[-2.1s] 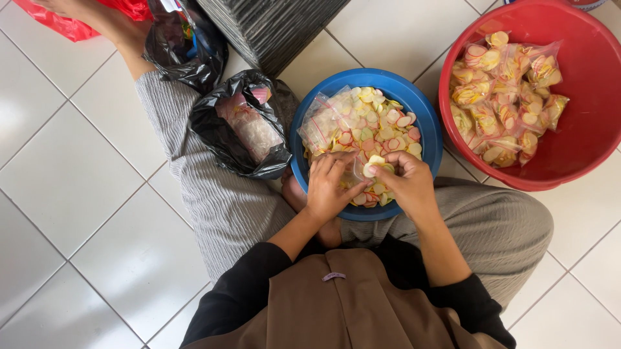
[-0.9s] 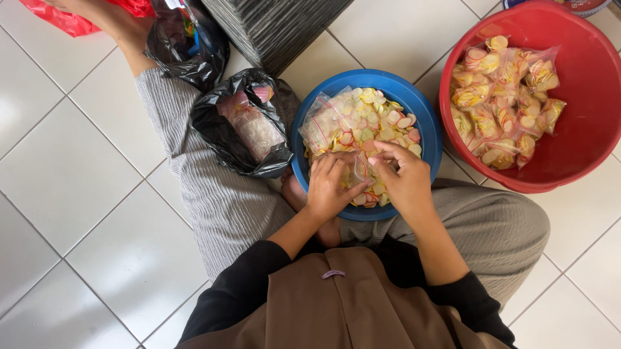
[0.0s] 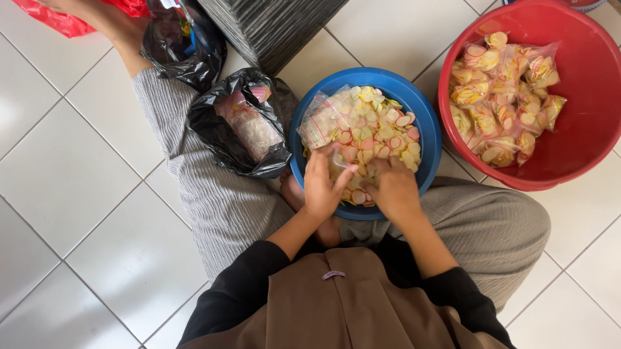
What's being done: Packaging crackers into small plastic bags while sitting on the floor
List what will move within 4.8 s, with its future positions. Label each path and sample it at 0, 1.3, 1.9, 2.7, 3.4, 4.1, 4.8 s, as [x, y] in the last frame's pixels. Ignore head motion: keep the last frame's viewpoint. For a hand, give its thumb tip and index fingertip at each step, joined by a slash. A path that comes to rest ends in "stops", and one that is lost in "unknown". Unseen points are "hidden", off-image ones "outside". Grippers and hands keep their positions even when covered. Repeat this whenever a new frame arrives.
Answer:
small clear zip bag: [339, 165] [356, 170] [355, 166] [359, 174] stops
left hand: [357, 167]/[337, 148] [369, 182]/[358, 153] [370, 179]/[354, 151] [371, 189]/[363, 161] [367, 186]/[361, 159] stops
right hand: [366, 185]/[371, 165] [371, 171]/[368, 161] [374, 200]/[386, 174] [383, 160]/[391, 154] [373, 174]/[376, 165] [383, 172]/[375, 162] [376, 175]/[362, 158]

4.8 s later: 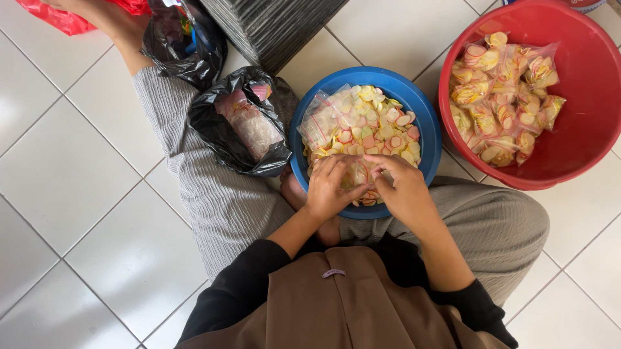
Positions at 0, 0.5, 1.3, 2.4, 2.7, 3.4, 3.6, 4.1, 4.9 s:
small clear zip bag: [358, 173] [357, 159] [358, 174] [358, 171] [357, 172] [357, 175] [356, 175] [356, 174] [368, 167]
pale round cracker: hidden hidden hidden hidden [386, 163] [364, 171] [363, 172] [361, 173] hidden
left hand: [369, 183]/[361, 158] [374, 180]/[346, 149] [367, 186]/[358, 160] [373, 181]/[358, 153] [370, 180]/[355, 149] [369, 182]/[358, 153] [369, 182]/[358, 153] [369, 180]/[356, 154] [361, 166]/[371, 167]
right hand: [377, 175]/[364, 158] [369, 169]/[369, 167] [369, 171]/[370, 162] [384, 173]/[383, 161] [389, 163]/[393, 156] [369, 173]/[371, 164] [370, 173]/[372, 164] [367, 167]/[370, 161] [379, 164]/[380, 159]

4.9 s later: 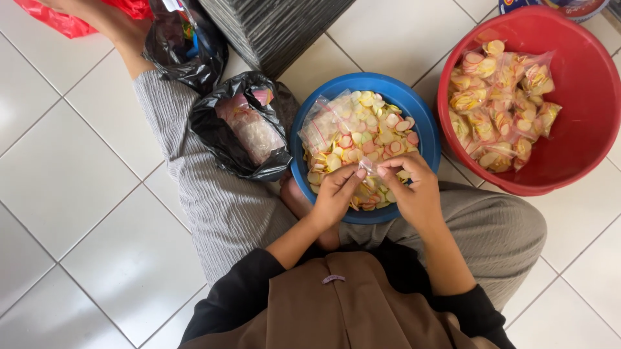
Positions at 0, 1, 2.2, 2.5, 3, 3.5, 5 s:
small clear zip bag: [368, 172] [371, 176] [521, 126] [524, 116] stops
small clear zip bag: hidden hidden hidden [351, 125] [359, 138] [352, 159] [372, 185]
left hand: [361, 171]/[371, 171] [383, 168]/[384, 170] [338, 157]/[336, 147] [345, 161]/[341, 153] [348, 152]/[339, 132] [362, 175]/[350, 153] [381, 193]/[386, 167]
right hand: [379, 169]/[380, 164] [393, 177]/[395, 173] [502, 144]/[532, 132] [352, 144]/[359, 128] [360, 162]/[357, 157] [357, 189]/[358, 185] [383, 175]/[375, 176]

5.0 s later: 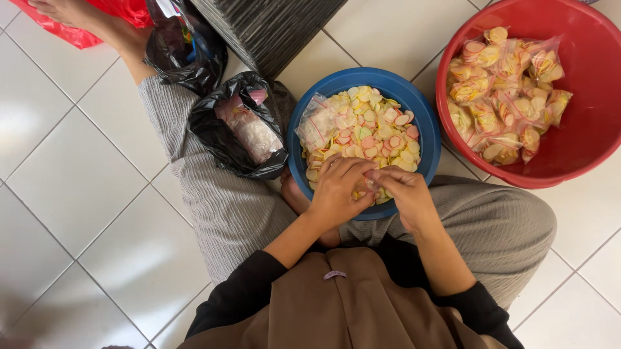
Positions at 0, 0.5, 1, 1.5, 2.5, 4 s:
small clear zip bag: [365, 184] [339, 165] [307, 140] [355, 167] [355, 171] [355, 173]
left hand: [373, 192]/[377, 166] [355, 165]/[340, 152] [322, 148]/[297, 126] [363, 179]/[350, 152] [360, 183]/[353, 156] [363, 184]/[353, 158]
right hand: [375, 174]/[368, 175] [370, 159]/[370, 155] [330, 181]/[328, 176] [391, 152]/[393, 143] [373, 166]/[371, 158] [374, 170]/[373, 158]

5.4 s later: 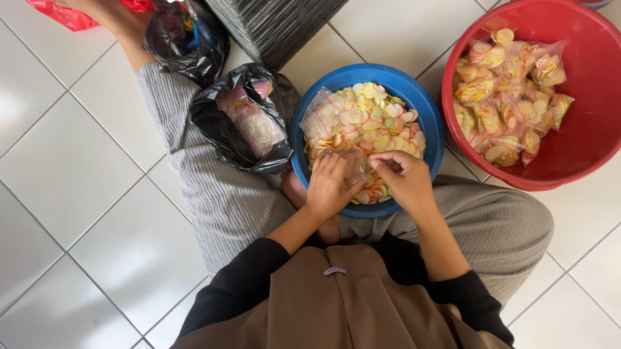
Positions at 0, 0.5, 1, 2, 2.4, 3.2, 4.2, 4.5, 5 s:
few pale round crackers: hidden hidden [384, 161] [367, 168] hidden hidden hidden hidden hidden
pale round cracker: hidden hidden hidden hidden hidden hidden hidden [378, 159] [364, 167]
right hand: [373, 165]/[371, 157] [376, 182]/[374, 173] [384, 166]/[388, 165] [371, 169]/[370, 163] [382, 169]/[382, 159] [382, 162]/[386, 157] [373, 175]/[375, 165] [379, 161]/[383, 157] [368, 166]/[366, 157]

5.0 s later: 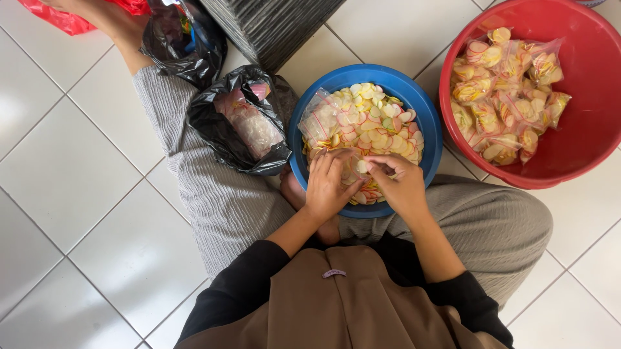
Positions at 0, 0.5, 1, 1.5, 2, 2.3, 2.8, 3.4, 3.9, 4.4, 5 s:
pale round cracker: hidden hidden [384, 161] [367, 164] hidden hidden hidden hidden hidden hidden hidden
left hand: [364, 179]/[353, 153] [359, 170]/[337, 151] [364, 175]/[352, 153] [363, 178]/[354, 154] [366, 171]/[342, 157] [359, 170]/[337, 153] [362, 170]/[339, 151] [362, 174]/[347, 151] [364, 172]/[344, 150] [365, 171]/[344, 148] [361, 176]/[350, 152]
right hand: [366, 166]/[364, 157] [355, 181]/[361, 161] [387, 159]/[389, 150] [367, 163]/[365, 150] [362, 180]/[362, 158] [360, 178]/[361, 169] [374, 166]/[378, 160] [379, 157]/[381, 150] [370, 173]/[375, 156] [386, 154]/[387, 145] [383, 155]/[384, 149]

